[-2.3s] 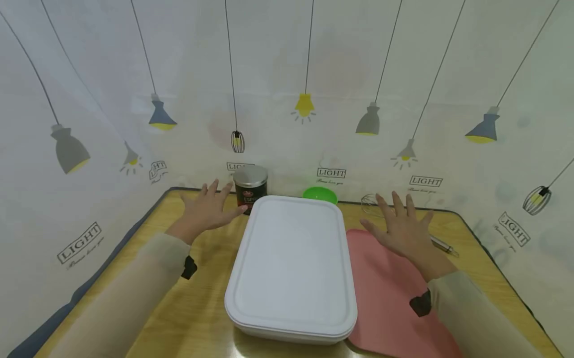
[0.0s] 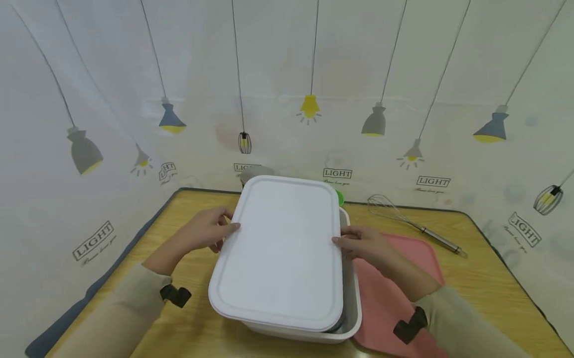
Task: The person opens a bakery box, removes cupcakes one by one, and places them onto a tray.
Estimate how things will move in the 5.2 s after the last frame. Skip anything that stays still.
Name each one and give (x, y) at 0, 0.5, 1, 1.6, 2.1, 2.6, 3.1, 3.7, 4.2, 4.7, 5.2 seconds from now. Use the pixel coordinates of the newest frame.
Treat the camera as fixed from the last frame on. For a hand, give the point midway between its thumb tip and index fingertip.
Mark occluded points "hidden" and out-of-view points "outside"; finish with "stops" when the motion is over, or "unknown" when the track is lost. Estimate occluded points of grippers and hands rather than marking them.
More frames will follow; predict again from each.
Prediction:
white rectangular box lid: (283, 248) (255, 251) (224, 252) (198, 247) (191, 245) (185, 263) stops
left hand: (242, 222) (218, 223) (191, 226) (163, 227) (158, 229) (153, 248) (190, 221) (235, 212) (258, 210) (271, 209) (268, 210)
right hand: (332, 234) (307, 241) (280, 240) (252, 236) (242, 232) (239, 227) (263, 221) (306, 241) (323, 259) (321, 280) (315, 299)

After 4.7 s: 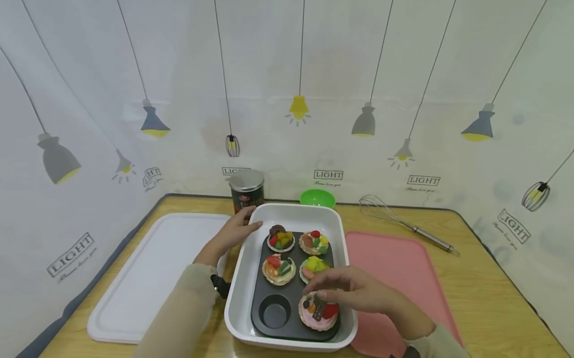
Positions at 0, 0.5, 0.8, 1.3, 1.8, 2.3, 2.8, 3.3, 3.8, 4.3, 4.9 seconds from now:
pink frosted cupcake with strawberry: (318, 311) (318, 311) (318, 311) (317, 310) (318, 310) (317, 310) (318, 309) (319, 307) (334, 278) (350, 250) (372, 240)
right hand: (313, 286) (308, 307) (309, 311) (308, 309) (309, 306) (309, 307) (309, 304) (310, 300) (323, 274) (340, 244) (365, 233)

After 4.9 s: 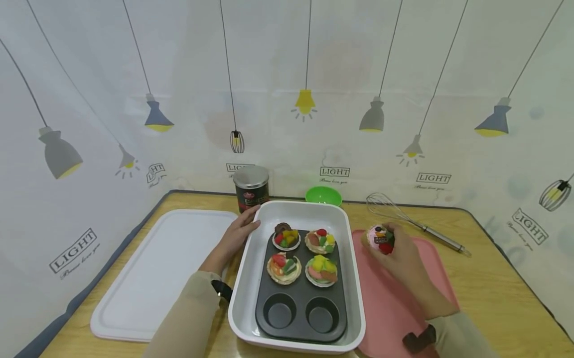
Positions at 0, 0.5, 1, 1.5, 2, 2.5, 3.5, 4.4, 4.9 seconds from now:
pink frosted cupcake with strawberry: (380, 240) (375, 243) (373, 242) (373, 242) (371, 239) stops
right hand: (372, 232) (368, 237) (367, 237) (367, 236) (370, 234) (372, 237) (373, 237) (357, 231) (313, 287)

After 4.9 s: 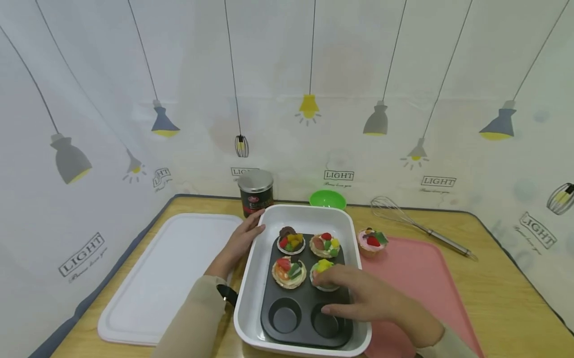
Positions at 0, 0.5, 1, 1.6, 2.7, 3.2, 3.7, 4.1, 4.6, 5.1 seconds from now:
right hand: (319, 290) (322, 287) (326, 273) (325, 276) (319, 271) (315, 277) (320, 275) stops

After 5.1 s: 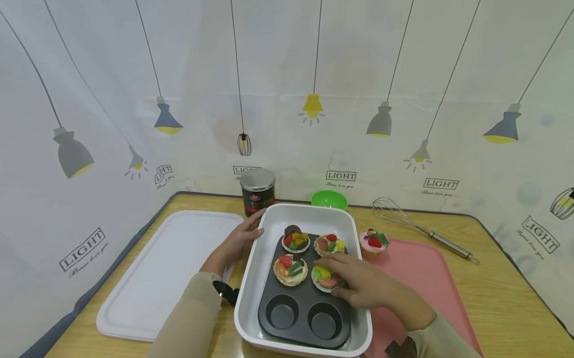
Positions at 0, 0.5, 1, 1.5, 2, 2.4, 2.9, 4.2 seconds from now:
chocolate cupcake with yellow fruit and green frosting: (326, 277) (326, 270) (326, 270) (338, 257) (386, 247) (415, 243) (411, 247) (406, 249)
right hand: (322, 272) (321, 267) (319, 268) (331, 257) (378, 242) (407, 237) (402, 240) (397, 245)

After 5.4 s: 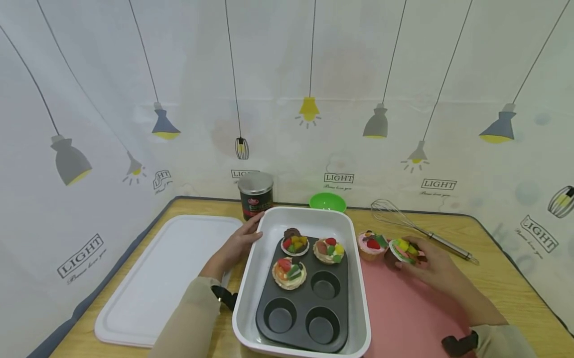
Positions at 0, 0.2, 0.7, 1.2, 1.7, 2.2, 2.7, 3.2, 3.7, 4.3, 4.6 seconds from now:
right hand: (395, 248) (395, 248) (397, 247) (398, 247) (383, 241) (302, 271) (289, 273) (292, 269) (291, 271) stops

